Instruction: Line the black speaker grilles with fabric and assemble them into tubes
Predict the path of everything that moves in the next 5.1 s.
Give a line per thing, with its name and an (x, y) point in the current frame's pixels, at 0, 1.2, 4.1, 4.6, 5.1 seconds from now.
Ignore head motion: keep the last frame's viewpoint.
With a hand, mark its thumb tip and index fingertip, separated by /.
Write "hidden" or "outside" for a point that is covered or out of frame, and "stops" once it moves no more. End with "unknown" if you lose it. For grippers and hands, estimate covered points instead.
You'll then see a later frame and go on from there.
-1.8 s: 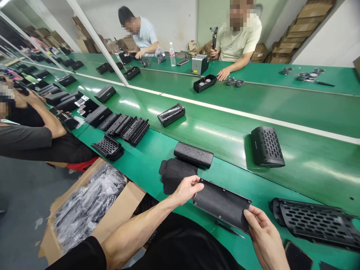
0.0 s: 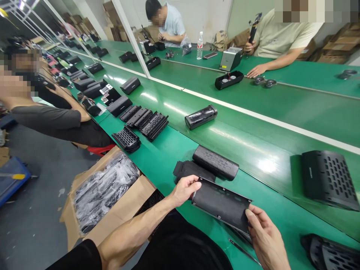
black perforated speaker grille with fabric lining: (221, 204) (201, 166) hidden hidden hidden
black speaker body: (201, 117) (201, 117) (277, 214) (254, 261) (337, 250)
left hand: (202, 183)/(202, 185) (193, 146)/(211, 171) (241, 184)/(251, 153) (223, 198)/(249, 146) (221, 185)/(245, 177)
right hand: (247, 207)/(246, 206) (216, 145)/(217, 149) unknown

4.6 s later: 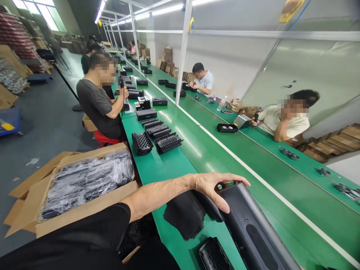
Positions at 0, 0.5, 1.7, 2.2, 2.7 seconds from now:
black perforated speaker grille with fabric lining: hidden hidden outside (237, 268) (251, 260)
black speaker body: (256, 229) (293, 260) (245, 263) outside (263, 265)
left hand: (230, 212)/(252, 186) (222, 212)/(239, 215) (221, 209)/(217, 220) (227, 222)/(222, 218) (239, 226)/(234, 207)

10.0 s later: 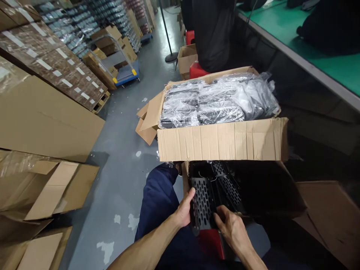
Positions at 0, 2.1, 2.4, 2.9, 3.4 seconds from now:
stack of black speaker grilles: (202, 203) (200, 212) (196, 221) (202, 213) (194, 215)
black fabric piece: hidden (253, 201) (262, 230) hidden hidden
left hand: (195, 188)/(200, 191) (194, 197)/(204, 203) (195, 202)/(206, 208) (206, 214)/(209, 217) (198, 209)/(203, 205)
right hand: (214, 214)/(216, 218) (263, 199)/(262, 205) (290, 232)/(285, 239) unknown

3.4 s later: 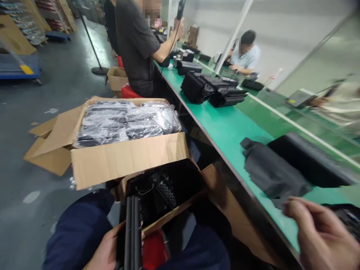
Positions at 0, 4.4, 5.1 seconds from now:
stack of black speaker grilles: (132, 232) (105, 228) (124, 242)
left hand: (136, 222)/(142, 217) (117, 207)/(128, 203) (113, 224)/(126, 225)
right hand: (293, 205)/(292, 200) (189, 175)/(192, 176) (157, 191)/(158, 197)

